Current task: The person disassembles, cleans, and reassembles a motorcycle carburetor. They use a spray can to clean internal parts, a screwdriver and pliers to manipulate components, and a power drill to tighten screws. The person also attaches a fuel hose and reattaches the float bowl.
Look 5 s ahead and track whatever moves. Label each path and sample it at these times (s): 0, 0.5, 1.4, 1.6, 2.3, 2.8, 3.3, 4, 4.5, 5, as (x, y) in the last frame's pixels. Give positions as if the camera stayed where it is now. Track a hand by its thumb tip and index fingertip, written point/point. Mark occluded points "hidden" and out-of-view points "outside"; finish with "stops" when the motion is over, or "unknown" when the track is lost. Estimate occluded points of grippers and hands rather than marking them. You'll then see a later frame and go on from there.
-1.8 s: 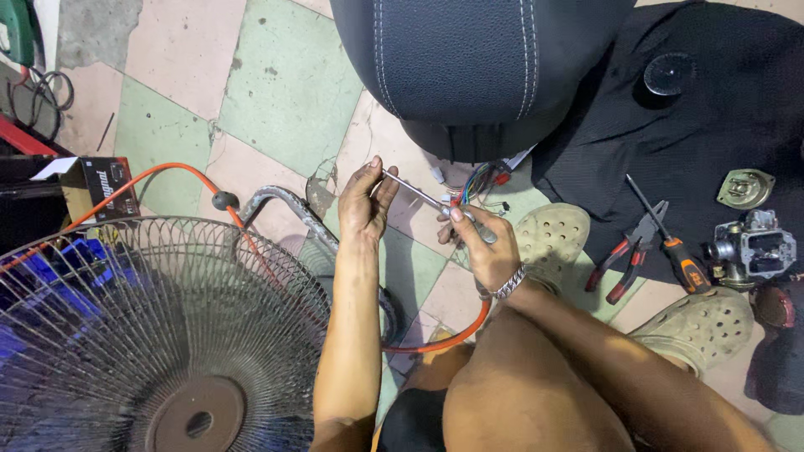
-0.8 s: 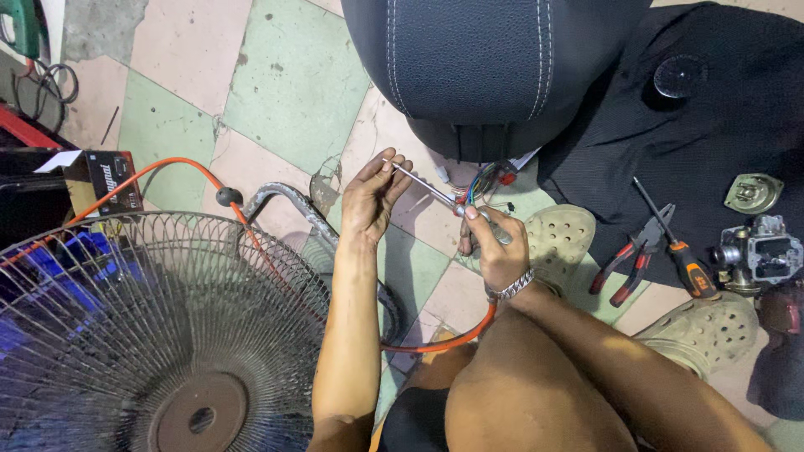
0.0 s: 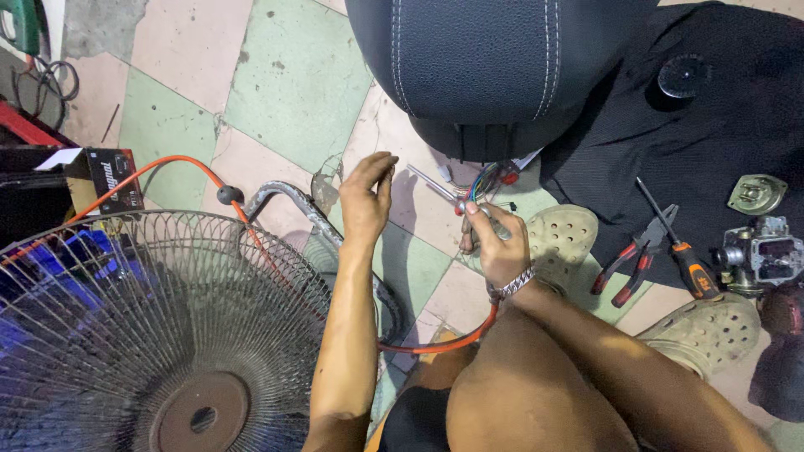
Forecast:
metal air blow gun with orange hose: (482, 216) (479, 218) (478, 220) (480, 222) (473, 219) (471, 236) stops
small brass carburetor jet: (385, 178) (385, 187) (386, 185) (387, 184) (412, 186) (686, 269) (733, 259) hidden hidden outside
silver carburetor body: (765, 256) (765, 256) (765, 256) (765, 256) (765, 256) (765, 256) (771, 271) outside outside outside
left hand: (387, 172)/(389, 159) (384, 167)/(392, 164) (382, 164)/(391, 164) (382, 166)/(390, 165) (421, 189)/(410, 177) (671, 264)/(679, 258) (723, 255)/(730, 244) outside outside outside
right hand: (469, 209)/(456, 223) (468, 210)/(459, 235) (469, 211)/(456, 226) (469, 210)/(458, 229) (467, 224)/(471, 218) (715, 323)/(762, 282) (694, 282)/(768, 256) (752, 293)/outside (753, 295)/outside (765, 292)/outside

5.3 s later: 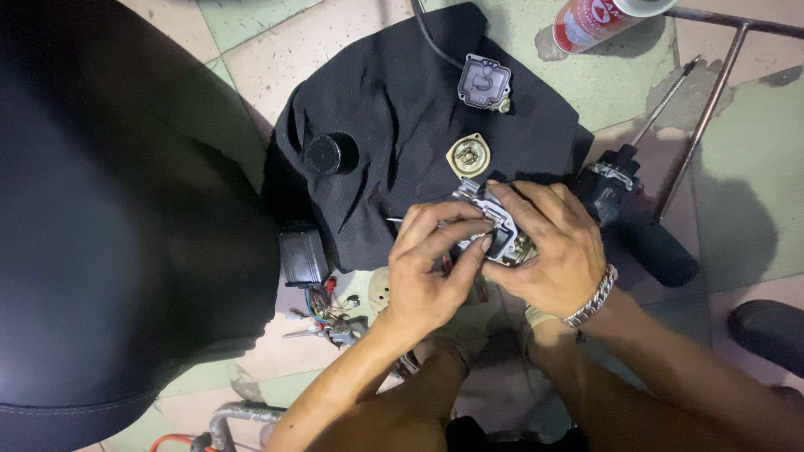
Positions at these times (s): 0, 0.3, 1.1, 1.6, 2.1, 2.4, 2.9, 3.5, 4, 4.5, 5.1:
silver carburetor body: (498, 227) (497, 229) (497, 226) (494, 227) (491, 224) (487, 204) (383, 218) (415, 215) (434, 227) (440, 235) (449, 229)
red and black pliers: (480, 286) (480, 286) (480, 286) (480, 286) (480, 286) (480, 286) (458, 252) (506, 286) (493, 276) (489, 290) (489, 283)
left hand: (486, 245)/(483, 225) (489, 243)/(480, 223) (488, 244)/(483, 221) (490, 244)/(479, 221) (485, 236)/(473, 223) (422, 218)/(417, 174) (341, 210)/(394, 189) (370, 190)/(417, 181) (401, 190)/(440, 197) (414, 195)/(450, 209) (419, 204)/(453, 206)
right hand: (483, 261)/(495, 186) (483, 260)/(496, 187) (486, 255)/(499, 185) (490, 254)/(498, 186) (485, 251)/(494, 182) (467, 239)/(500, 165) (470, 273)/(480, 244) (528, 323)/(500, 315) (527, 295)/(508, 310) (525, 318)/(504, 338) (507, 318)/(499, 339)

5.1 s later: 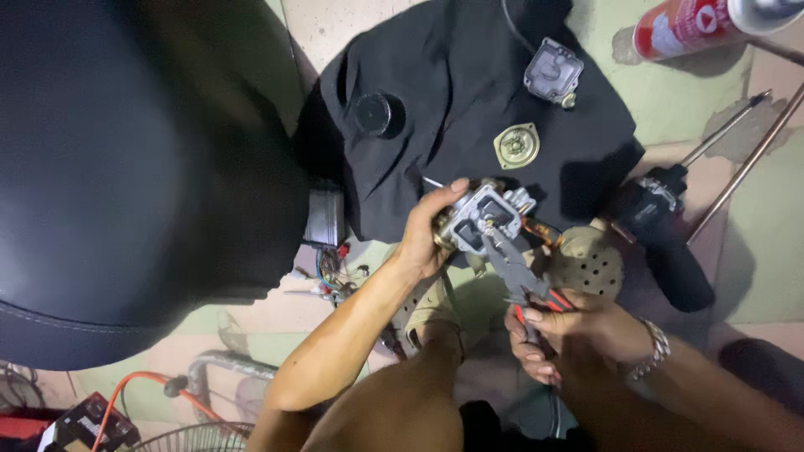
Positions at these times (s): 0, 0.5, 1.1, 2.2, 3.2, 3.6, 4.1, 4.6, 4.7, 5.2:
silver carburetor body: (484, 218) (430, 190) (577, 194) (579, 183) (554, 186) (559, 173) (534, 231) (524, 222) (532, 222) (540, 226)
red and black pliers: (521, 279) (471, 270) (527, 276) stops
float bowl with drain hose: (553, 72) (553, 72) (553, 72) (482, 92) (471, 151) (477, 149) (531, 222) (519, 226) (530, 227) (534, 238)
left hand: (455, 189)/(487, 197) (390, 169)/(419, 167) (523, 102)/(504, 87) (421, 85)/(461, 69) (455, 196)/(418, 149) (458, 194)/(423, 147) (493, 244)/(500, 190) (508, 284)/(500, 176) (519, 289)/(502, 179) (518, 275)/(526, 200)
right hand: (527, 318)/(513, 337) (468, 282)/(479, 261) (627, 181)/(591, 164) (638, 175)/(586, 150) (612, 204)/(581, 146) (626, 157)/(557, 147) (545, 170)/(507, 174) (564, 192)/(530, 170) (574, 195)/(536, 169) (548, 269)/(541, 188)

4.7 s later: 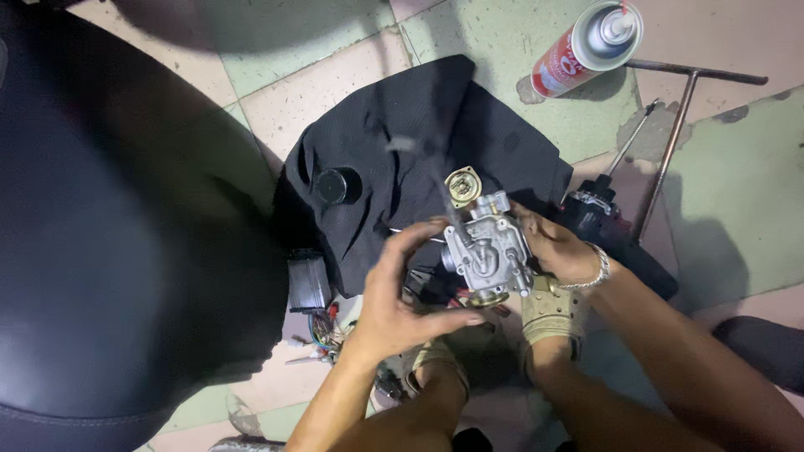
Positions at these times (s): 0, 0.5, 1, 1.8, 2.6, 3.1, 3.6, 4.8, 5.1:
silver carburetor body: (485, 251) (490, 254) (491, 258) (518, 253) (536, 237) (532, 241) (541, 250) (540, 235) (525, 232)
float bowl with drain hose: (484, 256) (488, 265) (493, 267) (517, 259) (540, 240) (538, 247) (567, 250) (525, 258) (508, 246)
small metal screw: hidden hidden hidden hidden (437, 189) (449, 222) (478, 242) (487, 251) (480, 261)
left hand: (475, 315)/(439, 221) (480, 302)/(466, 234) (485, 302)/(471, 234) (463, 242)/(453, 215) (431, 196)/(433, 184) (444, 232)/(445, 219) (469, 253)/(471, 237) (475, 264)/(476, 251) (471, 272)/(472, 259)
right hand: (521, 219)/(487, 203) (509, 291)/(489, 219) (516, 282)/(485, 231) (548, 269)/(520, 239) (568, 248)/(537, 213) (565, 258)/(529, 215) (597, 235)/(518, 221) (521, 287)/(569, 196) (508, 280)/(546, 195)

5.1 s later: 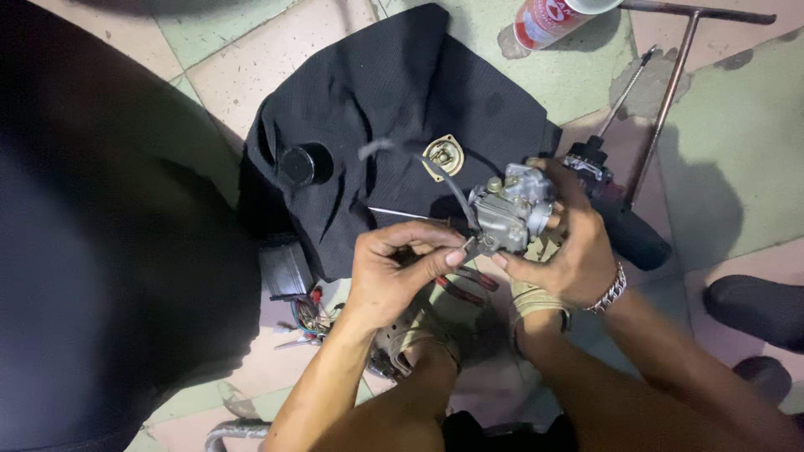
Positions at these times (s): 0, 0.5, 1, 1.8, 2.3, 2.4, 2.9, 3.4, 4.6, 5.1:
silver carburetor body: (518, 207) (498, 220) (484, 233) (471, 247) (476, 236) (477, 234) (480, 236) (501, 237) (510, 196) (500, 201)
float bowl with drain hose: (499, 223) (472, 230) (465, 242) (463, 257) (472, 249) (476, 245) (477, 249) (503, 246) (507, 202) (499, 207)
small metal screw: hidden hidden hidden hidden hidden (404, 166) (451, 234) hidden (492, 229) hidden
left hand: (459, 255)/(459, 241) (464, 259)/(465, 240) (460, 266)/(461, 248) (429, 160)/(426, 157) (423, 164)/(409, 149) (409, 184)/(401, 173) (443, 239)/(445, 230) (467, 218)/(459, 202) (480, 237)/(474, 224) (477, 232)/(451, 200)
right hand: (499, 260)/(541, 166) (474, 267)/(505, 173) (468, 275)/(493, 188) (473, 279)/(486, 213) (485, 266)/(491, 204) (491, 260)/(489, 203) (493, 264)/(474, 212) (529, 242)/(516, 217) (536, 194)/(518, 168) (527, 201)/(512, 170)

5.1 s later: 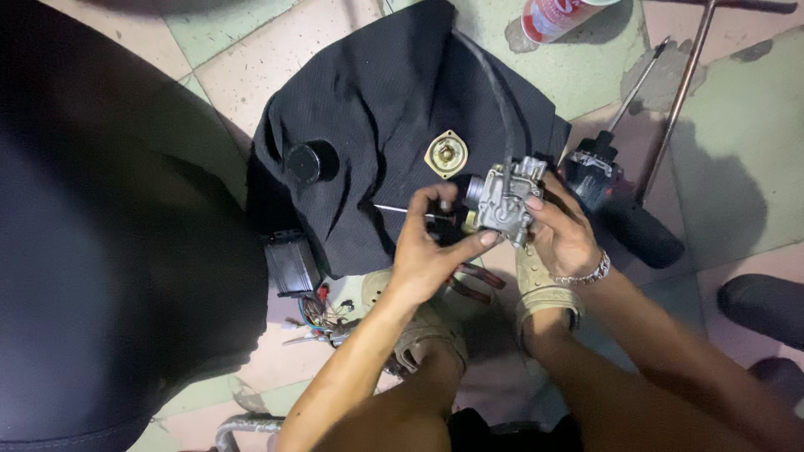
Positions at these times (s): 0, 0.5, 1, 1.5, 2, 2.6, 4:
silver carburetor body: (506, 201) (472, 212) (454, 185) (442, 154) (440, 154) (429, 149) (414, 135)
float bowl with drain hose: (505, 206) (468, 217) (456, 191) (444, 162) (441, 162) (433, 161) (415, 147)
cordless drill with long bit: (590, 171) (583, 176) (653, 194) (617, 337) (599, 330) (552, 327) (528, 330)
left hand: (483, 231)/(458, 198) (438, 192)/(460, 181) (418, 174)/(439, 173) (405, 146)/(422, 129) (403, 146)/(419, 128) (395, 134)/(402, 119) (375, 131)/(388, 112)
right hand: (533, 201)/(519, 170) (555, 211)/(595, 147) (607, 244)/(640, 197) (546, 332)/(568, 258) (546, 355)/(568, 278) (591, 363)/(561, 253) (551, 352)/(541, 254)

